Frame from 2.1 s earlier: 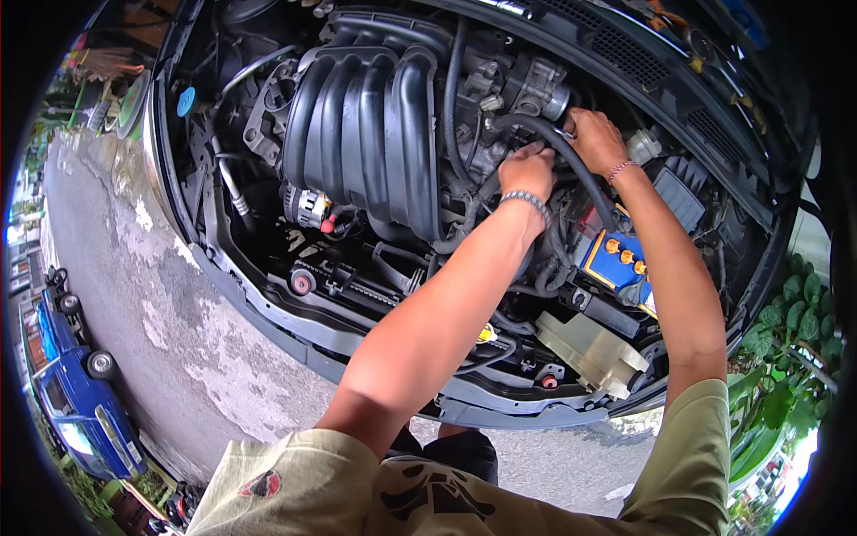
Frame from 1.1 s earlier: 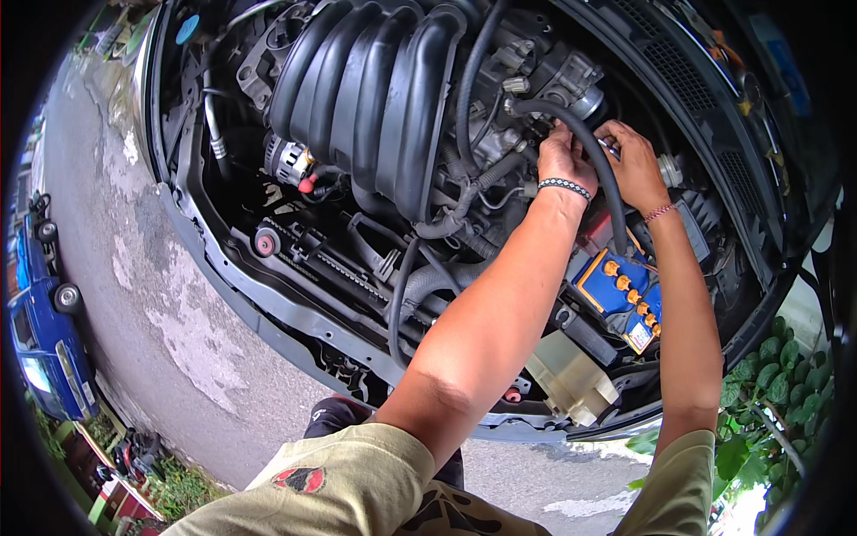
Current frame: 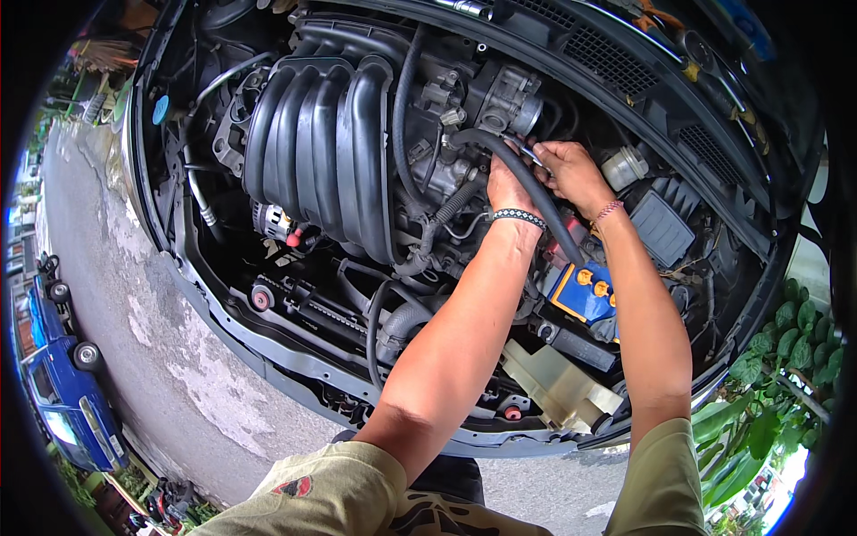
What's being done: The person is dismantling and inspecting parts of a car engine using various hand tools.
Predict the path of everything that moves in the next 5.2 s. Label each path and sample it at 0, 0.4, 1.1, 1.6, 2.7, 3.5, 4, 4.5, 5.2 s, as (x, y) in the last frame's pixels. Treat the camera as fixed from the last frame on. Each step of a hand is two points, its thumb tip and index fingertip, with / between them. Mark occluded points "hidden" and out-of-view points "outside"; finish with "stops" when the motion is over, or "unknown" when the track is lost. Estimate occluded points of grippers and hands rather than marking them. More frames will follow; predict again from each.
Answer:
ratchet wrench with socket extension: (538, 159) (555, 166) (547, 159) (544, 164) (541, 151) (534, 151) (603, 198) (752, 101) (744, 95)
left hand: (510, 138)/(516, 139) (503, 134)/(506, 135) (518, 139)/(522, 146) (522, 140)/(529, 142) (504, 131)/(511, 139) (501, 133)/(513, 141) (499, 140)/(507, 128) (494, 133)/(501, 123) (492, 127)/(502, 125)
right hand: (536, 145)/(536, 168) (561, 148)/(555, 175) (549, 160)/(553, 160) (544, 172)/(553, 171) (540, 156)/(548, 150) (529, 154)/(541, 154) (603, 201)/(613, 187) (744, 90)/(753, 85) (737, 82)/(745, 77)

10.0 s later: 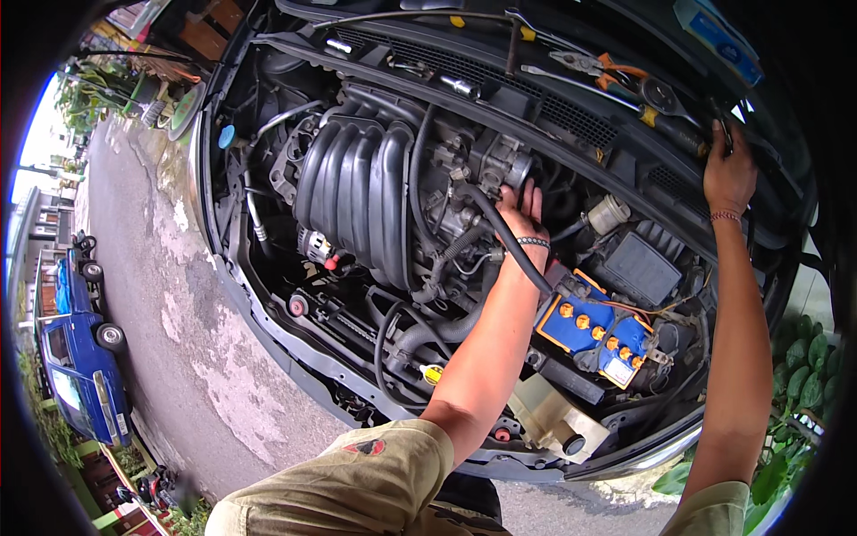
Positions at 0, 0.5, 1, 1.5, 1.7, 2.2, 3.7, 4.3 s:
ratchet wrench with socket extension: (724, 131) (719, 129) (721, 131) (722, 134) (716, 128) (714, 126) (566, 171) (553, 161)
long metal bolt: hidden hidden hidden (545, 224) (491, 284) (548, 119) (563, 138) (563, 138)
left hand: (503, 185)/(511, 185) (515, 201)/(521, 199) (516, 192)/(524, 197) (541, 236)/(538, 247) (482, 295)/(475, 294) (548, 119)/(534, 106) (387, 170)/(347, 157) (390, 171)/(348, 157)
right hand: (716, 123)/(727, 119) (714, 124)/(724, 121) (715, 125)/(725, 123) (715, 125)/(724, 123) (711, 120)/(720, 118) (709, 121)/(719, 119) (553, 156)/(545, 173) (551, 157)/(560, 163)

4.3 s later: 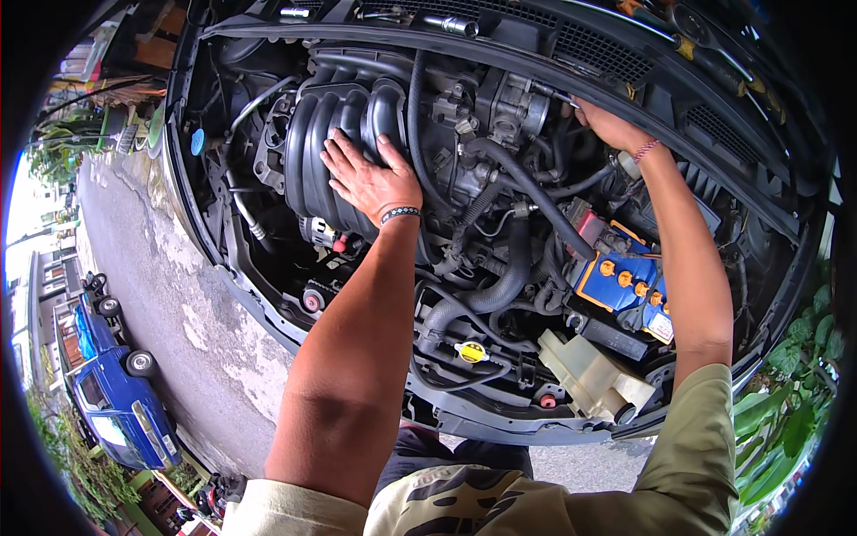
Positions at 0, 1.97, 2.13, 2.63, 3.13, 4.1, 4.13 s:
left hand: (382, 136)/(331, 131) (391, 136)/(346, 130) (366, 127)/(322, 126) (366, 119)/(317, 119) (375, 119)/(325, 121) (387, 132)/(336, 127) (388, 132)/(337, 127)
right hand: (565, 95)/(575, 101) (570, 115)/(561, 102) (553, 89)/(554, 66) (532, 90)/(533, 76) (547, 78)/(545, 68) (565, 102)/(565, 93) (567, 100)/(567, 90)

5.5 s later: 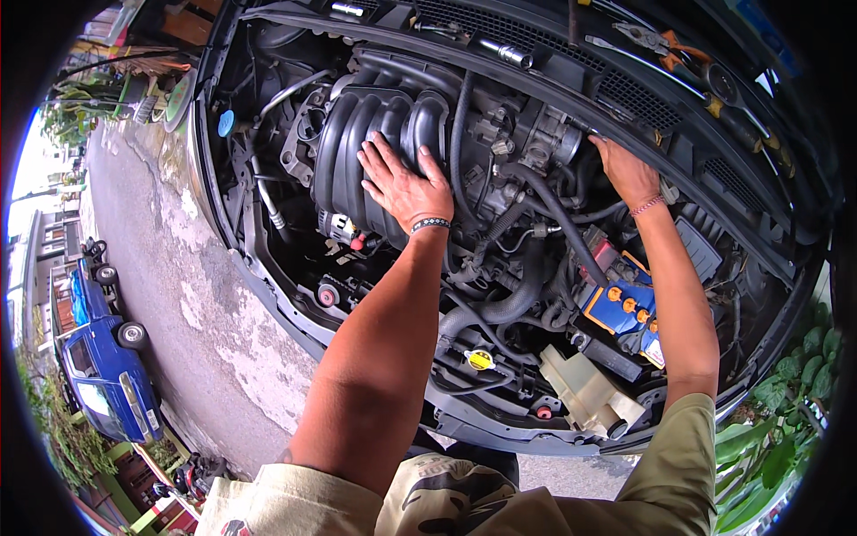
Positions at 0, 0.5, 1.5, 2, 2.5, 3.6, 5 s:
ratchet wrench with socket extension: (592, 135) (598, 136) (609, 141) (584, 123) hidden (575, 122) (684, 135)
right hand: (593, 138)/(602, 124) (596, 137)/(600, 125) (602, 134)/(609, 129) (586, 116)/(593, 124) (587, 122)/(585, 125) (577, 118)/(591, 114) (662, 129)/(674, 142)

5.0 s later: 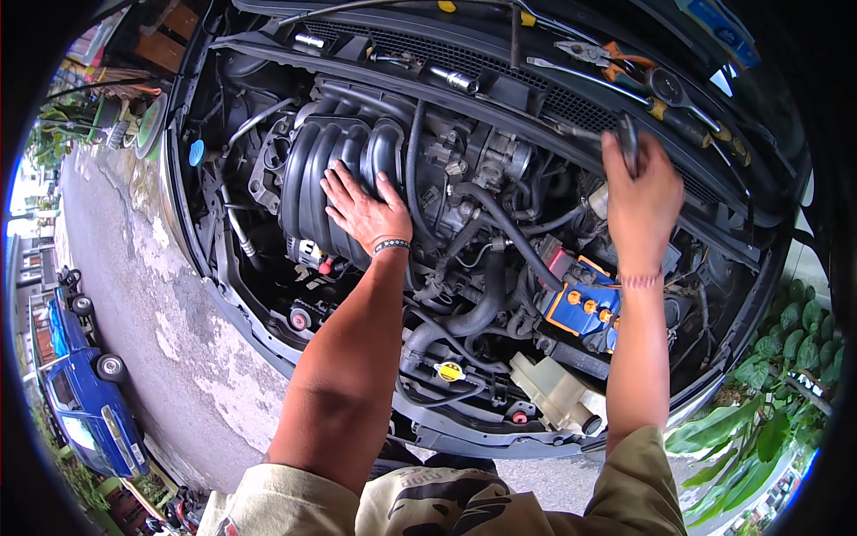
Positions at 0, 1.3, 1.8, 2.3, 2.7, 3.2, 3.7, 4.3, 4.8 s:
ratchet wrench with socket extension: (625, 139) (531, 164) (533, 160) (536, 161) (542, 163) (547, 157) (531, 151) hidden hidden
left hand: (380, 174)/(334, 162) (377, 173)/(331, 163) (378, 172)/(333, 162) (377, 174)/(329, 162) (382, 171)/(329, 162) (385, 167)/(333, 159) (371, 160)/(322, 154) (367, 156)/(321, 150) (380, 157)/(334, 149)
right hand: (603, 136)/(617, 147) (531, 166)/(524, 157) (535, 163)/(532, 150) (530, 166)/(534, 141) (545, 163)/(537, 164) (537, 161)/(541, 151) (530, 154)/(530, 130) (531, 149)/(537, 145) (541, 158)/(546, 155)

